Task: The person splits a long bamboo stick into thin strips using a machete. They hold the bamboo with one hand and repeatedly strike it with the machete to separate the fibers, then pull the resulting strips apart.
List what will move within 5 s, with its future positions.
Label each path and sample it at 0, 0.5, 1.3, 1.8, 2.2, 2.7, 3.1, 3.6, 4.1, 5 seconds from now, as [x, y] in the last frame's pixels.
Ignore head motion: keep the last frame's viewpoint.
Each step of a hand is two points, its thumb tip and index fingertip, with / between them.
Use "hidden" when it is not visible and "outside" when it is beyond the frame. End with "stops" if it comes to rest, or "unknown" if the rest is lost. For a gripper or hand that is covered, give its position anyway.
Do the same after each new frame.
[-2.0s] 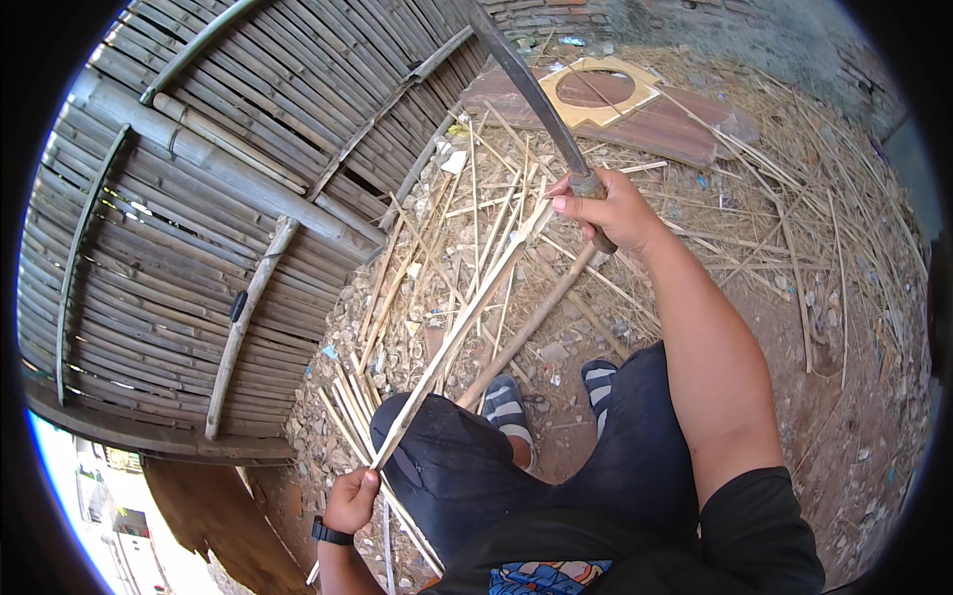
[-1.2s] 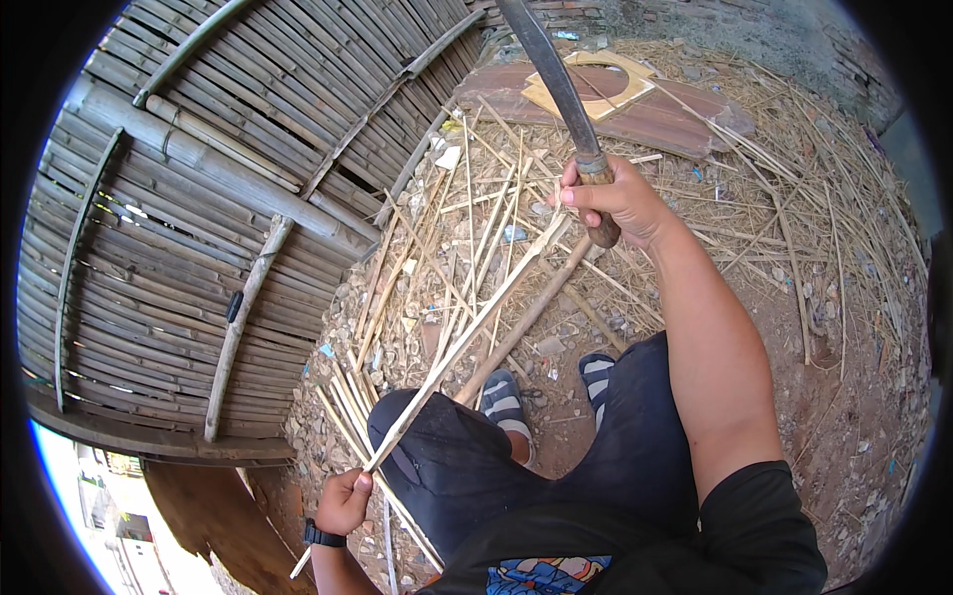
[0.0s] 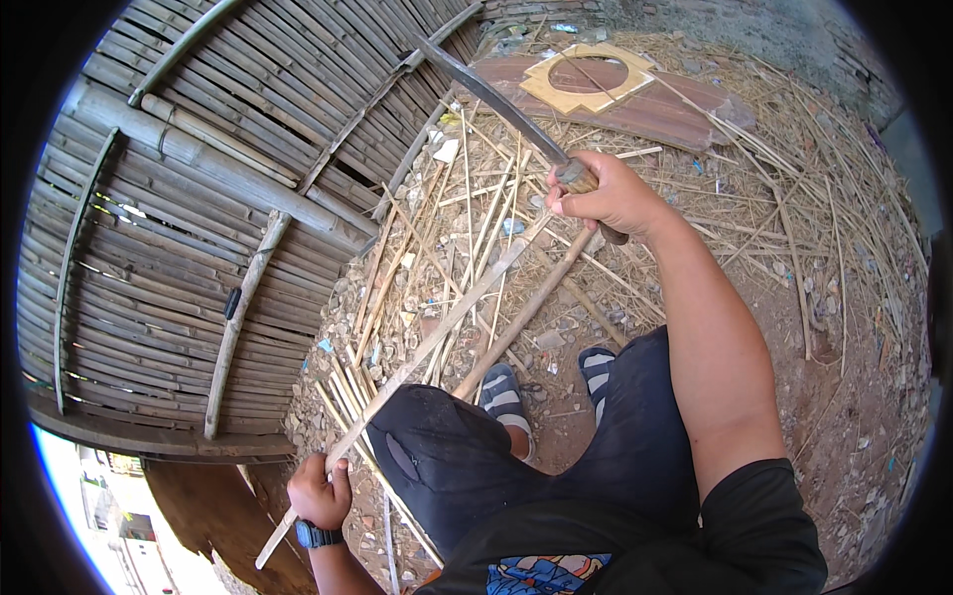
machete with wooden handle: [518, 123] [505, 138] [487, 168] [444, 250] [426, 304] [448, 211] [440, 267] [492, 155] [472, 184] [458, 247]
long flat bamboo strip: [408, 369] [390, 351] [384, 349] [388, 344] [414, 292] [406, 299] [422, 322] [412, 335] [410, 330] [395, 343]
left hand: [342, 459]/[329, 469] [340, 455]/[329, 475] [343, 448]/[337, 466] [355, 436]/[348, 458] [379, 416]/[378, 438] [380, 422]/[387, 451] [384, 434]/[395, 464] [376, 446]/[382, 474] [372, 449]/[371, 472] [358, 447]/[355, 463]
right hand: [555, 209]/[553, 183] [560, 200]/[561, 175] [550, 221]/[550, 202] [529, 249]/[531, 227] [519, 285]/[517, 264] [531, 247]/[529, 232] [531, 264]/[530, 247] [547, 220]/[558, 204] [549, 225]/[557, 209] [546, 249]/[547, 228]

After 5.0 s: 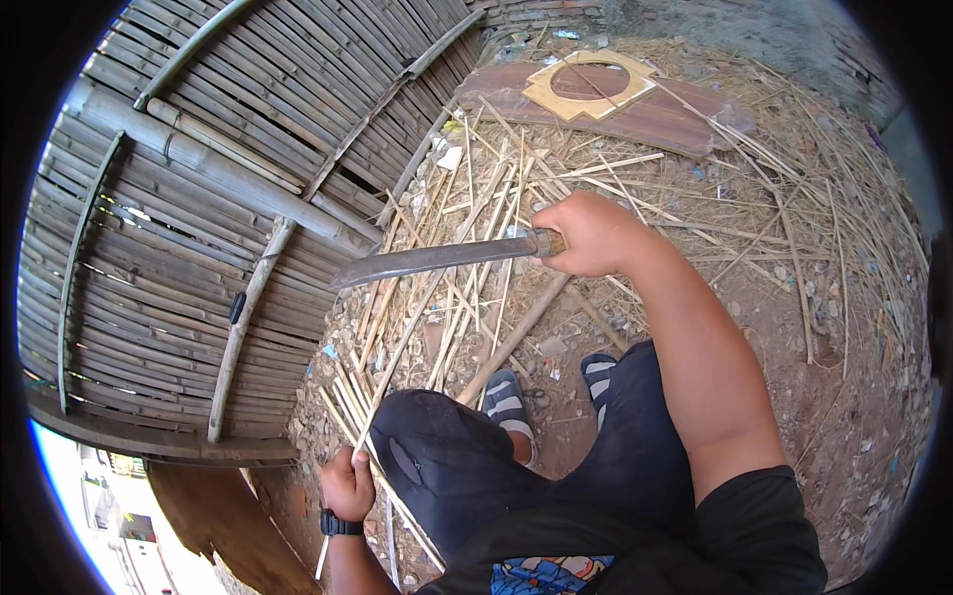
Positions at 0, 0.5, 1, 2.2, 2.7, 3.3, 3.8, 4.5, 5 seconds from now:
machete with wooden handle: [462, 254] [468, 218] [478, 185] [486, 119] [461, 196] [456, 208] [443, 265] [466, 243] [514, 150]
long flat bamboo strip: [399, 350] [385, 337] [376, 356] [412, 358] [406, 374] [389, 367] [396, 358] [381, 356] [355, 342]
left hand: [362, 451]/[359, 467] [346, 449]/[337, 456] [342, 452]/[331, 460] [350, 454]/[336, 459] [344, 456]/[336, 466] [328, 438]/[329, 467] [345, 462]/[355, 492] [337, 456]/[340, 475] [326, 458]/[328, 473]
right hand: [547, 257]/[549, 236] [549, 248]/[555, 232] [558, 226]/[562, 205] [549, 203]/[550, 189] [565, 220]/[561, 200] [538, 245]/[542, 218] [532, 262]/[530, 239] [553, 262]/[554, 233] [551, 212]/[563, 205]

